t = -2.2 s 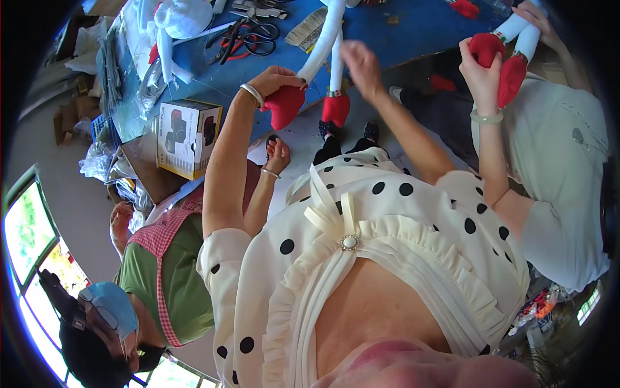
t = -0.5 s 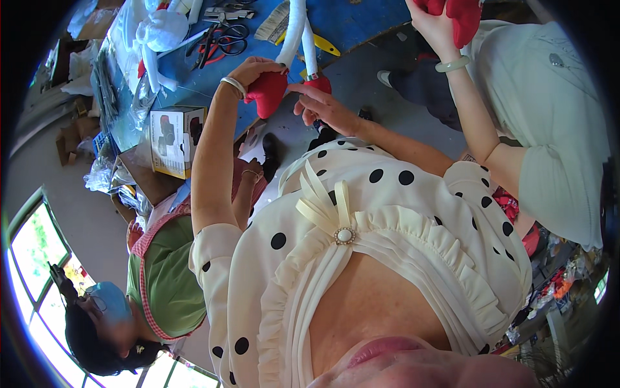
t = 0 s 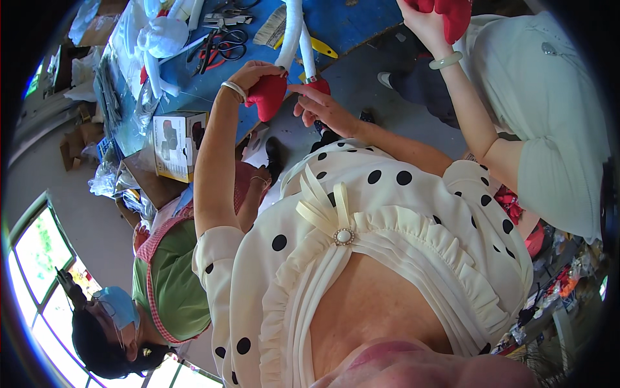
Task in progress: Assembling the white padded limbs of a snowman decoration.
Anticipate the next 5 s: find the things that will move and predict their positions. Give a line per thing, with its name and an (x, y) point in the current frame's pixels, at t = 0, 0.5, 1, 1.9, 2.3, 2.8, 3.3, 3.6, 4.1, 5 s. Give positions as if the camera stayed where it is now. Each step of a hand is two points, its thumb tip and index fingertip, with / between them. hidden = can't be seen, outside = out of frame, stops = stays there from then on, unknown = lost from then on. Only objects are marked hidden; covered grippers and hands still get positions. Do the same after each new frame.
slim white padded limb with red mitten: (289, 48) (289, 47) (295, 39) (295, 43) (294, 44) (291, 54) (282, 74) (271, 73) (276, 73) (242, 71)
left hand: (281, 69)/(282, 73) (281, 69)/(282, 73) (287, 71)/(287, 73) (291, 73)/(288, 77) (281, 63)/(285, 76) (284, 91)/(293, 91) (292, 118)/(296, 110) (293, 120)/(293, 109) (297, 112)/(297, 104) (281, 61)/(269, 51)
right hand: (302, 100)/(290, 91) (306, 68)/(292, 73) (312, 36)/(305, 43) (302, 41)/(297, 47) (295, 43)/(294, 44) (294, 54)/(292, 54) (284, 73)/(279, 74) (281, 114)/(278, 99) (289, 106)/(288, 96) (340, 95)/(342, 87)

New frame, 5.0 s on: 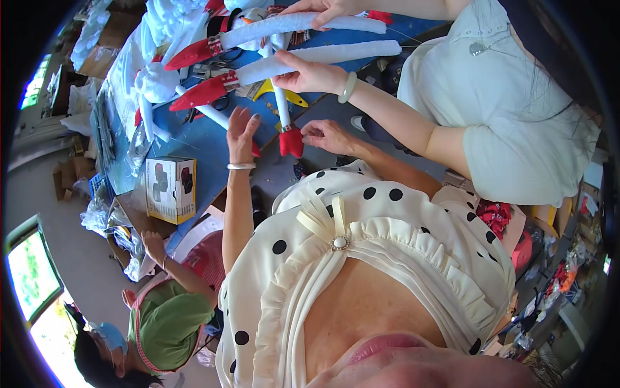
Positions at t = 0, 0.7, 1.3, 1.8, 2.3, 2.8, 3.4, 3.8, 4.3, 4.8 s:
thick white padded limb with red foot: (276, 66) (227, 104) (114, 202) (131, 188) (152, 178) (171, 166) (186, 165) (189, 180) (184, 165) (187, 162)
left hand: (252, 116)/(243, 107) (208, 105)/(205, 96) (114, 160)/(108, 135) (129, 144)/(128, 122) (140, 133)/(141, 116) (154, 131)/(155, 117) (160, 114)/(170, 103) (158, 111)/(164, 99) (148, 105)/(153, 95) (139, 112)/(142, 100)
right hand: (304, 142)/(306, 135) (323, 122)/(320, 105) (223, 160)/(221, 142) (231, 156)/(231, 142) (266, 150)/(262, 155) (291, 149)/(281, 155) (286, 159)/(280, 154) (273, 170)/(267, 166) (283, 158)/(280, 153) (291, 159)/(293, 149)

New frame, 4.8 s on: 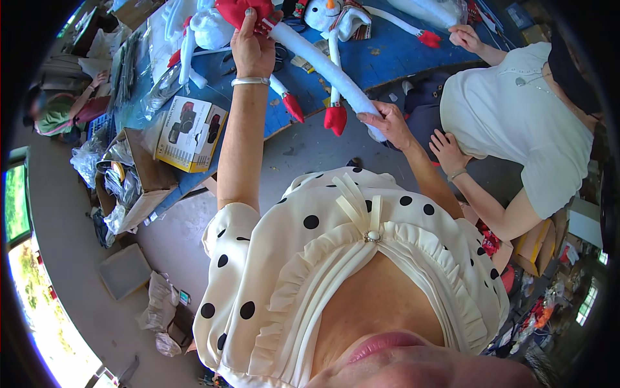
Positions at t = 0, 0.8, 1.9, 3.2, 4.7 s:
thick white padded limb with red foot: (310, 55) (332, 71) (301, 67) (265, 67) (286, 87)
fuzzy white limb with red foot and wire: (429, 9) (429, 9) outside (295, 52) (299, 71)
left hand: (246, 11)/(252, 5) (257, 14)/(271, 11) (271, 39)/(278, 33) (230, 40)/(237, 38) (283, 62)/(285, 58)
right hand: (360, 117)/(359, 112) (360, 117)/(359, 114) (400, 10)/outside (327, 77)/(327, 74) (320, 98)/(325, 97)

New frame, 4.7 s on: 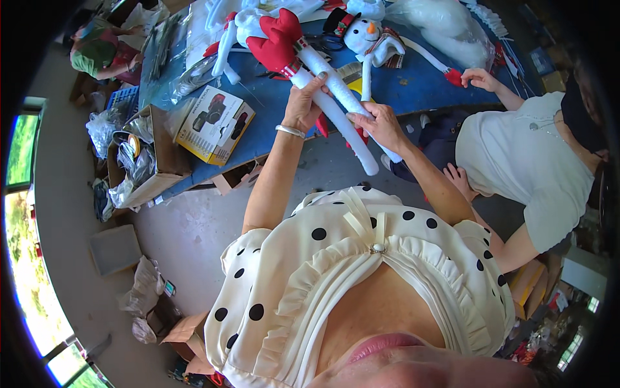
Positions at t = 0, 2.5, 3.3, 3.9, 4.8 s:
thick white padded limb with red foot: (322, 100) (257, 108) (269, 59) (307, 56) (360, 72)
fuzzy white limb with red foot and wire: (337, 87) outside (307, 34) (340, 60) (407, 62)
left hand: (323, 76)/(325, 72) (227, 96)/(233, 91) (257, 31)/(264, 31) (296, 20)/(296, 22) (341, 24)/(352, 28)
right hand: (351, 116)/(355, 116) outside/(305, 2) (322, 57)/(324, 62) (347, 94)/(353, 94) (417, 97)/(410, 98)

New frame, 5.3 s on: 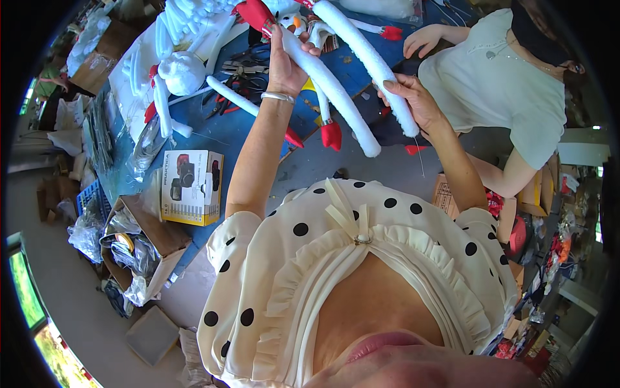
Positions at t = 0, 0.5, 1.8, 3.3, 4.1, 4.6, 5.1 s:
thick white padded limb with red foot: (322, 76) (316, 79) (281, 78) (328, 78) (322, 66) (326, 75) (318, 80)
fuzzy white limb with red foot and wire: (359, 47) (352, 50) (325, 60) (358, 69) (352, 58) (354, 57) (345, 64)
left hand: (277, 28)/(296, 30) (292, 35)/(300, 25) (237, 14)/(280, 15) (331, 26)/(327, 25) (328, 42)/(326, 35) (330, 44)/(325, 28) (327, 55)/(321, 44)
right hand: (386, 83)/(378, 85) (378, 87)/(368, 88) (329, 95)/(340, 90) (368, 59)/(341, 73) (358, 75)/(354, 68) (361, 78)/(358, 73) (353, 88)/(355, 85)

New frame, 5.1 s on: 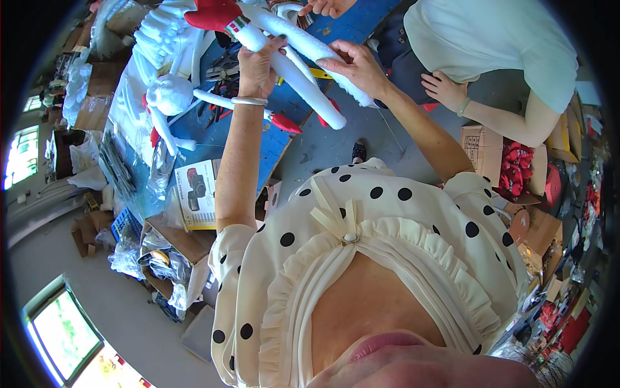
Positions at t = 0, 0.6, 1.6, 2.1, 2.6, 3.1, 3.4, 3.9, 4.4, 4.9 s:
thick white padded limb with red foot: (284, 68) (283, 76) (287, 84) (285, 83) (285, 79) (287, 77) (286, 75) (294, 62) (314, 45) (315, 29)
fuzzy white limb with red foot and wire: (304, 43) (298, 52) (301, 59) (300, 48) (301, 41) (300, 42) (300, 44) (306, 38) (327, 18) (324, 1)
left hand: (283, 40)/(274, 31) (281, 51)/(272, 46) (282, 57)/(271, 49) (276, 52)/(269, 41) (273, 47)/(267, 38) (271, 46)/(268, 38) (268, 42)/(268, 37) (287, 34)/(279, 26) (305, 17)/(297, 11) (307, 7)/outside
right hand: (320, 65)/(324, 60) (316, 75)/(320, 69) (316, 81)/(313, 79) (319, 72)/(317, 74) (322, 68)/(321, 69) (322, 70)/(321, 69) (320, 71)/(319, 69) (324, 62)/(318, 65) (348, 40)/(334, 47) (347, 18)/(334, 28)

